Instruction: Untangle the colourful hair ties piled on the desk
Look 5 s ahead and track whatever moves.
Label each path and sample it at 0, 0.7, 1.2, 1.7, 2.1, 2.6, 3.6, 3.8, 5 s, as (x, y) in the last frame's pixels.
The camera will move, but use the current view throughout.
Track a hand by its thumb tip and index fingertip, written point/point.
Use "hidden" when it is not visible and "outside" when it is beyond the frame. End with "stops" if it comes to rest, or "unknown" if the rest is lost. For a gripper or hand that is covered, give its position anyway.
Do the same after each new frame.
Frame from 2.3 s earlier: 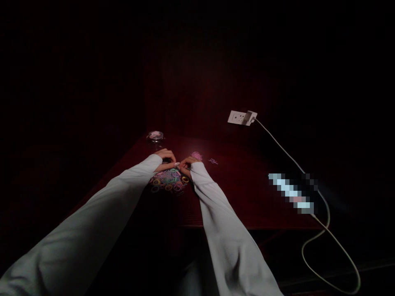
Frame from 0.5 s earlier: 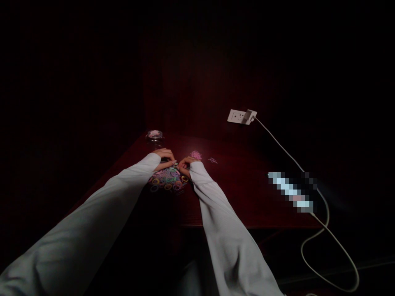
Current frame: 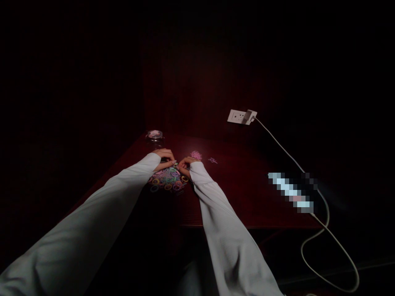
small purple hair tie: hidden (177, 164) (187, 159) (212, 160) stops
right hand: (175, 167)/(178, 168) (176, 167)/(178, 168) (189, 161)/(190, 162) (216, 158)/(217, 160) (172, 163)/(172, 163) (168, 167)/(173, 168) (182, 159)/(179, 161) (188, 161)/(184, 161) (170, 163)/(172, 169)

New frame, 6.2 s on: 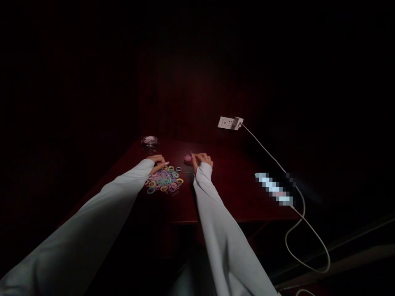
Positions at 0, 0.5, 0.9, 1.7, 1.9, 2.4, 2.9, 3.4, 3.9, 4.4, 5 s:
small purple hair tie: (192, 155) (205, 163) hidden hidden hidden hidden hidden hidden hidden hidden hidden
small purple hair tie: hidden hidden hidden (171, 165) (172, 165) (192, 159) (206, 163) (205, 164) (205, 164) hidden hidden
left hand: (168, 162)/(161, 168) (169, 163)/(162, 168) (170, 163)/(163, 168) (170, 163)/(168, 167) (170, 163)/(167, 167) (169, 165)/(172, 160) (172, 168)/(177, 168) (169, 158)/(172, 166) (163, 154)/(165, 163) (164, 156)/(164, 163) (169, 164)/(168, 168)
right hand: (191, 155)/(189, 156) (207, 161)/(208, 161) (179, 163)/(178, 161) (171, 166)/(171, 167) (171, 166)/(171, 167) (191, 160)/(190, 161) (208, 160)/(207, 161) (175, 169)/(173, 166) (175, 168)/(171, 167) (165, 175)/(167, 172) (167, 170)/(170, 171)

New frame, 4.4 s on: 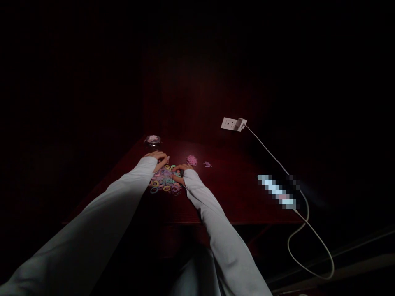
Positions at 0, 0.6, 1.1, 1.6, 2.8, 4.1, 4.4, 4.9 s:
left hand: (168, 157)/(167, 163) (172, 164)/(171, 169) (173, 164)/(170, 170) (173, 162)/(170, 169) (175, 166)/(169, 171) (170, 162)/(168, 167) (165, 157)/(165, 163) (169, 157)/(164, 167)
right hand: (169, 175)/(170, 172) (171, 170)/(173, 171) (171, 165)/(173, 169) (171, 165)/(172, 168) (167, 170)/(170, 170) (178, 162)/(176, 159) (169, 170)/(173, 161) (172, 167)/(172, 169)

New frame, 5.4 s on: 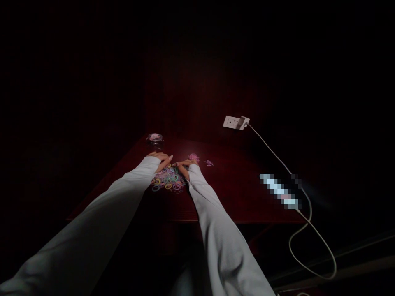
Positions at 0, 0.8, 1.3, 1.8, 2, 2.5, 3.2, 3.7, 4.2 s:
left hand: (172, 156)/(165, 167) (173, 165)/(171, 169) (173, 163)/(170, 168) (176, 168)/(172, 169) (175, 166)/(172, 169) (171, 156)/(170, 168) stops
right hand: (174, 163)/(173, 165) (173, 174)/(176, 176) (174, 165)/(175, 167) (174, 162)/(174, 163) (175, 163)/(176, 165) (176, 164)/(177, 168) (176, 164)/(175, 173) (170, 170)/(178, 177) unknown

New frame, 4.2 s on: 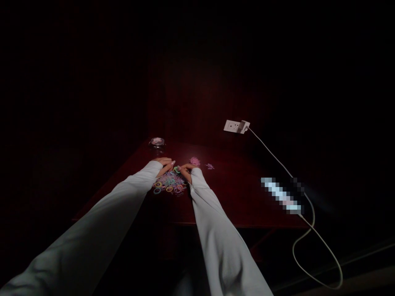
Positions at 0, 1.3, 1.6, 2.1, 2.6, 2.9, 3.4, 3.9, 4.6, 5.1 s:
left hand: (174, 162)/(168, 173) (175, 162)/(168, 173) (174, 162)/(168, 173) (171, 156)/(166, 169) (169, 154)/(166, 168) (162, 150)/(162, 160) (173, 154)/(176, 166) (168, 158)/(168, 163) (166, 159)/(163, 163) (168, 160)/(165, 165)

